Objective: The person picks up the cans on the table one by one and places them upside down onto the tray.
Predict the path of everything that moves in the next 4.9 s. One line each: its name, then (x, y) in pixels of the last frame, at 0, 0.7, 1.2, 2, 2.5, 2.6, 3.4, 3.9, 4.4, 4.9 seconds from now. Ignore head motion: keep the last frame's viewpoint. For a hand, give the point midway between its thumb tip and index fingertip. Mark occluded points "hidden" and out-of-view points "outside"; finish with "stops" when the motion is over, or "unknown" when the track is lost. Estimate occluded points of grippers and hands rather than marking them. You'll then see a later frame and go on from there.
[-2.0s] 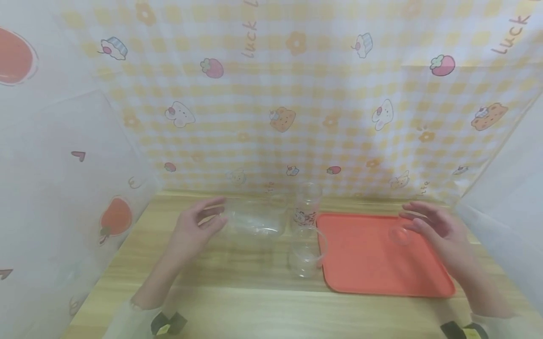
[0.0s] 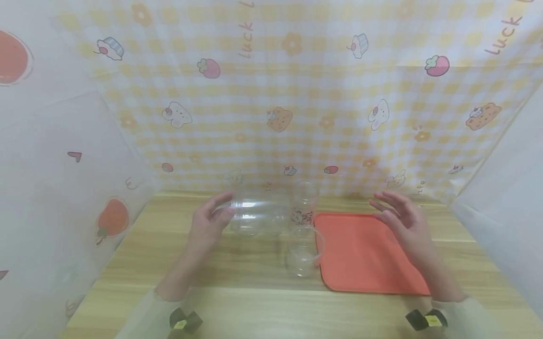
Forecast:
tall clear plastic can: (260, 212) (266, 211) (270, 210) (277, 209) (281, 209) (282, 209) (285, 208) stops
left hand: (230, 201) (237, 198) (241, 197) (247, 197) (251, 196) (252, 196) (255, 195) stops
right hand: (382, 206) (373, 203) (367, 202) (359, 201) (352, 201) (352, 201) (345, 200) (342, 198) (339, 197) (334, 198)

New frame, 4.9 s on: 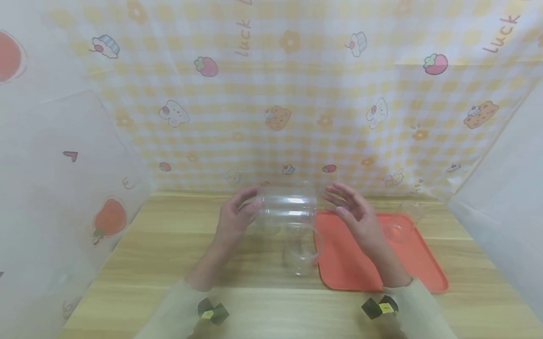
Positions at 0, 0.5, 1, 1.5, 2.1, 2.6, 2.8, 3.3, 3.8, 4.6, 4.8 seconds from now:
tall clear plastic can: (287, 207) (290, 208) (295, 209) (300, 209) (305, 209) (309, 207) (313, 206) (328, 205) (347, 206) (364, 206) (366, 206)
left hand: (256, 194) (259, 195) (264, 195) (269, 196) (271, 195) (274, 196) (277, 199) (287, 212) (303, 228) (311, 238) (312, 239)
right hand: (333, 197) (329, 198) (326, 199) (325, 201) (319, 208) (323, 207) (328, 205) (342, 203) (362, 202) (381, 203) (383, 205)

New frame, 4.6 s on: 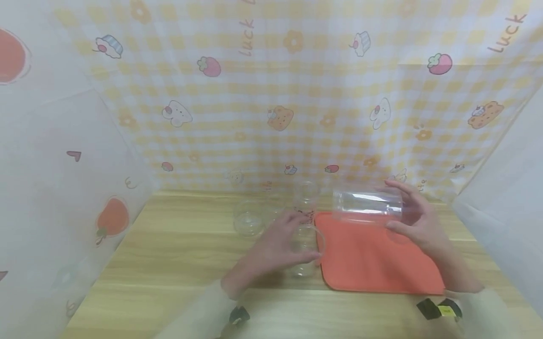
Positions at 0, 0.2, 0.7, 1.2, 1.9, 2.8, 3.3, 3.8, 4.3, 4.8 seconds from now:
tall clear plastic can: (367, 206) (369, 207) (373, 209) (374, 211) (376, 210) (380, 212) (381, 214) (384, 222) (389, 229) (395, 238)
right hand: (384, 204) (386, 205) (389, 208) (390, 210) (394, 210) (399, 210) (399, 211) (402, 215) (402, 221) (403, 230)

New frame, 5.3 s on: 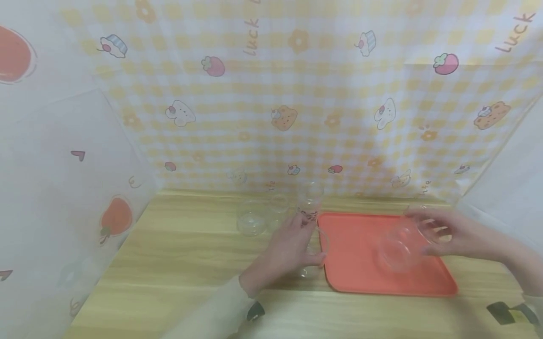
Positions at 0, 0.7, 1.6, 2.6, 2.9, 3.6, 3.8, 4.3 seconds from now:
tall clear plastic can: (411, 242) (427, 249) (429, 251) stops
right hand: (411, 234) (422, 242) (425, 247) (430, 237) (436, 226) (432, 217) stops

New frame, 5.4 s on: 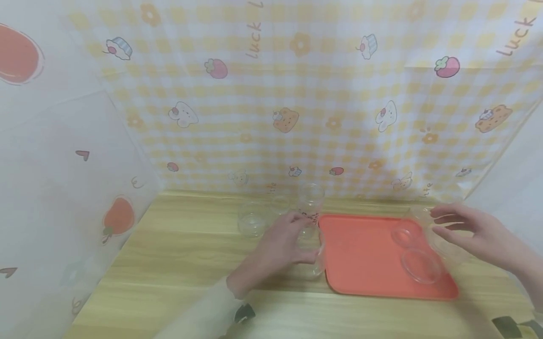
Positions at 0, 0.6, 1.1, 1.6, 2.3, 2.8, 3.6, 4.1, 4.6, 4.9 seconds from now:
clear plastic can: (309, 248) (311, 244) (316, 240) (319, 236) (324, 233) (327, 231) (332, 227) (335, 226) (338, 223) (341, 222)
left hand: (314, 242) (314, 237) (313, 230) (313, 226) (312, 223) (312, 220) (311, 216) (311, 213) stops
right hand: (434, 225) (431, 225) (426, 222) (424, 219) (419, 218) (415, 217) (409, 214) (405, 214) (402, 213) (401, 212)

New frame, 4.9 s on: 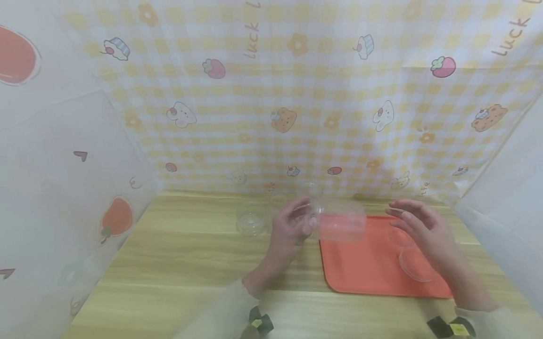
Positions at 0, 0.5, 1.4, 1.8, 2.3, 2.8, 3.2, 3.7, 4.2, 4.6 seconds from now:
clear plastic can: (339, 221) (342, 219) (347, 218) (348, 218) (349, 218) (351, 218) (352, 218) (353, 218) (359, 217) (361, 217)
left hand: (312, 210) (314, 209) (319, 206) (319, 208) (321, 208) (323, 208) (323, 207) (324, 209) (319, 212) (308, 214)
right hand: (398, 211) (393, 210) (381, 208) (377, 208) (372, 209) (365, 211) (364, 212) (366, 211) (374, 211) (376, 211)

